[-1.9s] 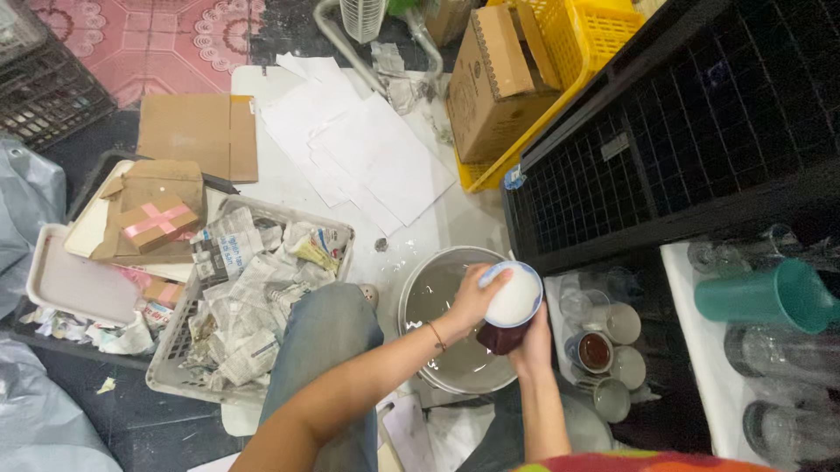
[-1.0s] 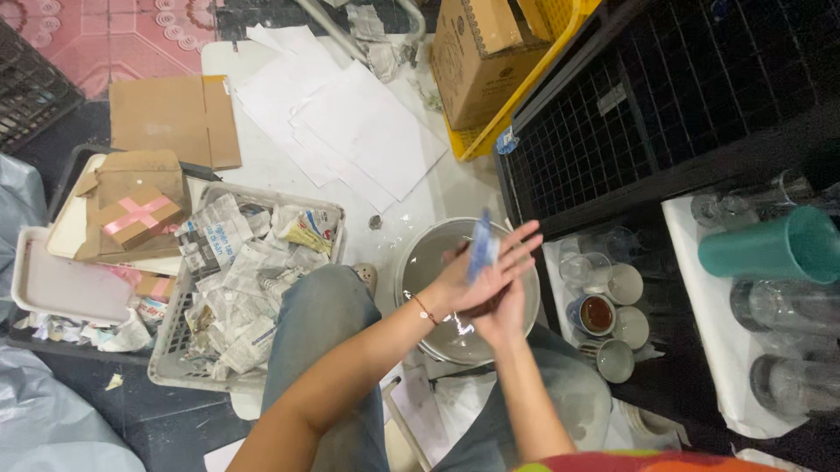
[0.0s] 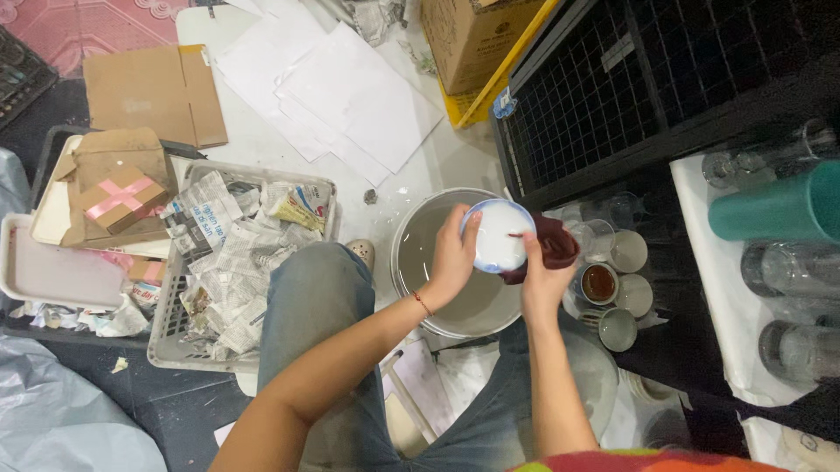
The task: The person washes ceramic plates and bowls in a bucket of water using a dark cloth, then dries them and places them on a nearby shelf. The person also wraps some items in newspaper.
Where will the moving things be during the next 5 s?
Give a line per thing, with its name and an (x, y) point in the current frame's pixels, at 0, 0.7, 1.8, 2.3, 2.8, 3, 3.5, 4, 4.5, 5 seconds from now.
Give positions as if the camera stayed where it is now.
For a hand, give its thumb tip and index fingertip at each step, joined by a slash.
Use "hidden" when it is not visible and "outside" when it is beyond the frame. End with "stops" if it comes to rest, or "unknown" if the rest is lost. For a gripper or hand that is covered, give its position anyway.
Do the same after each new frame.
small white saucer with blue rim: (499, 236) (506, 253) (517, 236) (497, 236) (506, 243) (520, 269) (561, 413) outside outside outside
dark maroon cloth: (554, 244) (538, 230) (560, 247) (547, 231) (531, 268) (547, 291) outside outside outside outside
left hand: (480, 208)/(476, 212) (490, 233)/(487, 231) (499, 219)/(502, 209) (497, 222)/(493, 220) (506, 223)/(503, 223) (532, 253)/(531, 251) (556, 384)/(572, 368) outside/(551, 467) outside/(600, 465) outside/(600, 462)
right hand: (531, 234)/(537, 223) (540, 223)/(514, 223) (544, 226)/(542, 233) (542, 225)/(526, 220) (539, 235)/(523, 228) (554, 252)/(533, 248) (547, 458)/(534, 454) outside outside outside

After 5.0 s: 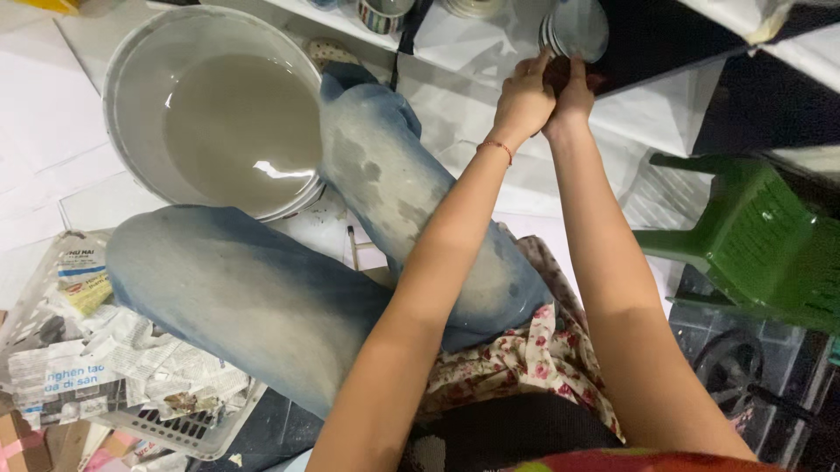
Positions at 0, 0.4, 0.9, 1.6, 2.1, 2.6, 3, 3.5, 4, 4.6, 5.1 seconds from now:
small white saucer with blue rim: (579, 28) (577, 8) stops
dark maroon cloth: (560, 76) (550, 94) (376, 100) (94, 110) (92, 77) (87, 29) (139, 118) (120, 135) (246, 93) (238, 93) (149, 95)
left hand: (544, 88)/(545, 47) (563, 86)/(519, 77) (378, 56)/outside outside/(6, 90) (47, 101)/outside (149, 82)/(131, 51) (140, 138)/(197, 142) (56, 168)/(183, 89) (253, 121)/(250, 120) (222, 90)/(218, 85) outside/(146, 44)
right hand: (580, 56)/(563, 55) (577, 89)/(537, 83) (380, 44)/(372, 24) (130, 112)/(145, 43) (119, 68)/(70, 35) (92, 45)/outside (171, 91)/(73, 59) (92, 98)/(47, 102) (236, 89)/(239, 74) (262, 121)/(263, 115) (145, 42)/(141, 34)

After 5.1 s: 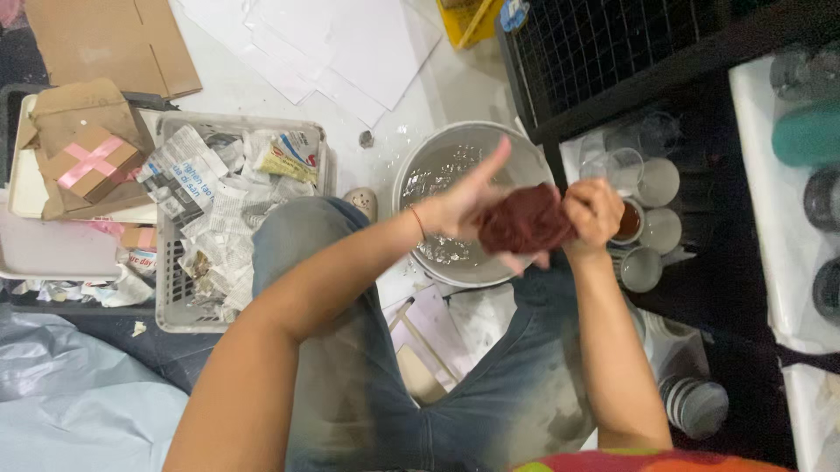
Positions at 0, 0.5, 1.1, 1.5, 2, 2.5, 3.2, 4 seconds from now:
dark maroon cloth: (525, 220) (527, 214) (513, 197) (513, 189) (510, 201) (501, 233) (505, 185) (432, 144)
left hand: (503, 140)/(566, 217) (525, 254)/(511, 222) (497, 199)/(533, 189) (508, 197)/(503, 202) (507, 240)/(494, 232) (489, 228)/(501, 224) (493, 180)/(510, 144) (415, 136)/(399, 134)
right hand: (546, 194)/(561, 202) (530, 183)/(545, 190) (499, 206)/(501, 198) (507, 200)/(508, 188) (509, 192)/(523, 191) (493, 250)/(501, 254) (499, 199)/(504, 184) (441, 158)/(456, 155)

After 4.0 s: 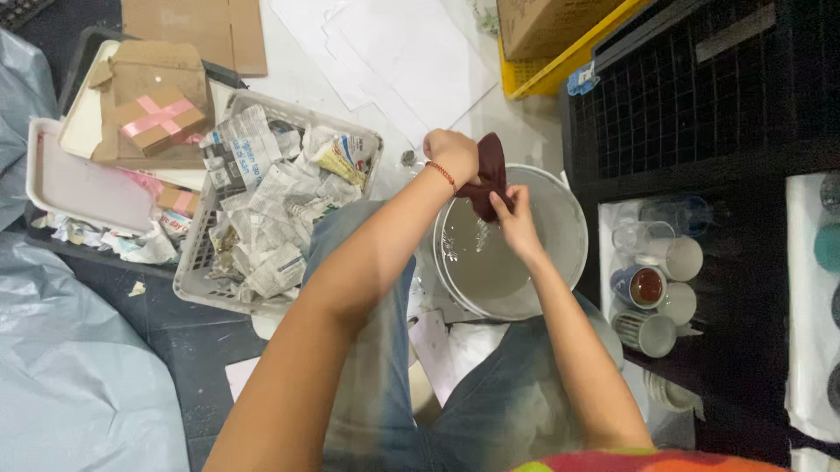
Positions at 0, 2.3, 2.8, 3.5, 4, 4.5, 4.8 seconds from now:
cream dish with brown patterned underside: (673, 392) hidden hidden (686, 471) (683, 406) (528, 214) (503, 236)

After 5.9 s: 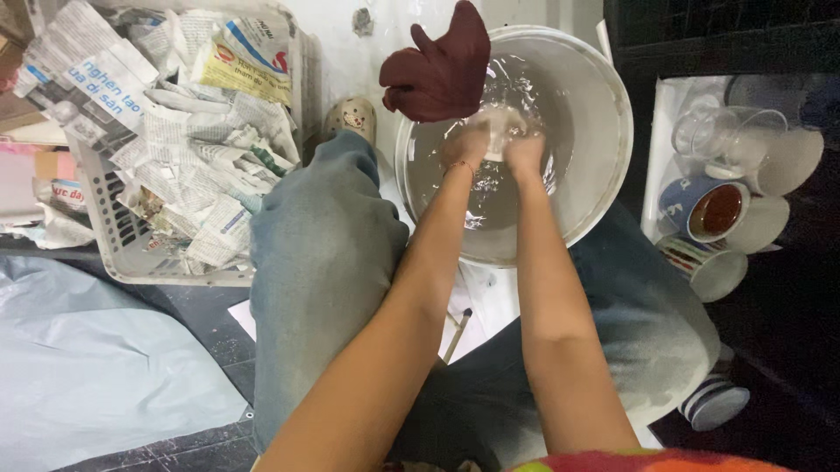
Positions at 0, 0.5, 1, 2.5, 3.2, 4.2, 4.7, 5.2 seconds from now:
dark maroon cloth: (437, 69) (437, 69) (437, 69) (437, 69) (511, 145) (567, 240) (617, 243) (579, 247)
cream dish with brown patterned underside: (499, 130) (510, 122) (484, 118) hidden (502, 183) (557, 203) (572, 221) (584, 219)
left hand: (485, 124)/(475, 134) (486, 114)/(476, 129) (475, 83)/(490, 77) (513, 185)/(516, 182) (494, 167)/(487, 176) (539, 230)/(531, 211) (553, 260)/(545, 231) (543, 245)/(545, 228)
right hand: (509, 116)/(512, 104) (520, 114)/(527, 113) (492, 127)/(498, 94) (534, 145)/(531, 121) (538, 194)/(547, 167) (582, 252)/(595, 233) (640, 278)/(674, 261) (603, 264)/(639, 230)

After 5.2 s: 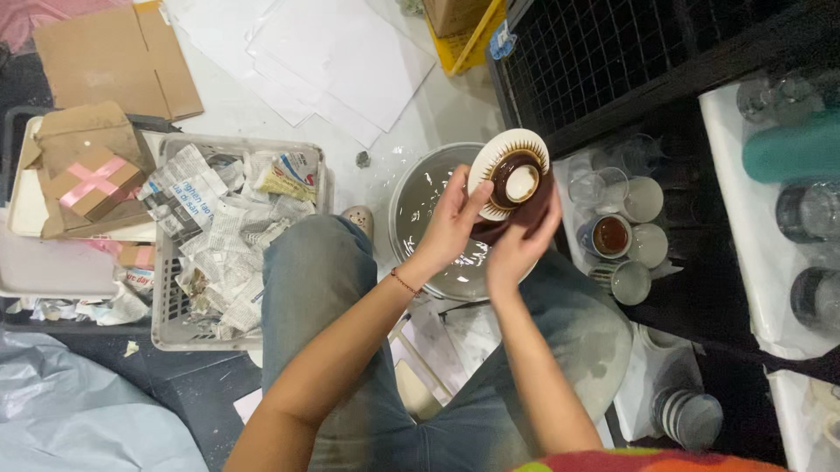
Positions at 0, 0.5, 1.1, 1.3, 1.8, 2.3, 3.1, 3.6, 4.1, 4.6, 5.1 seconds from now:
dark maroon cloth: (522, 216) (485, 199) (492, 195) (486, 212) (551, 210) (514, 224) (520, 224) (503, 203) (545, 198) (529, 190) (529, 217)
cream dish with brown patterned underside: (511, 174) (495, 155) (487, 196) (487, 174) (506, 200) (493, 185) (510, 202) (492, 206) (495, 204) (493, 227) (496, 208)
left hand: (489, 187)/(491, 184) (467, 167)/(475, 154) (463, 187)/(485, 188) (457, 175)/(472, 170) (483, 189)/(488, 191) (486, 194)/(482, 195) (477, 182)/(499, 171) (486, 189)/(505, 168) (490, 212)/(502, 167) (504, 230)/(518, 196) (489, 208)/(492, 177)
right hand: (529, 202)/(545, 182) (484, 219)/(487, 204) (478, 208)/(482, 194) (472, 220)/(475, 208) (538, 198)/(546, 197) (505, 211)/(506, 209) (486, 224)/(506, 210) (495, 215)/(502, 204) (539, 195)/(546, 180) (506, 206)/(510, 198) (525, 195)/(532, 197)

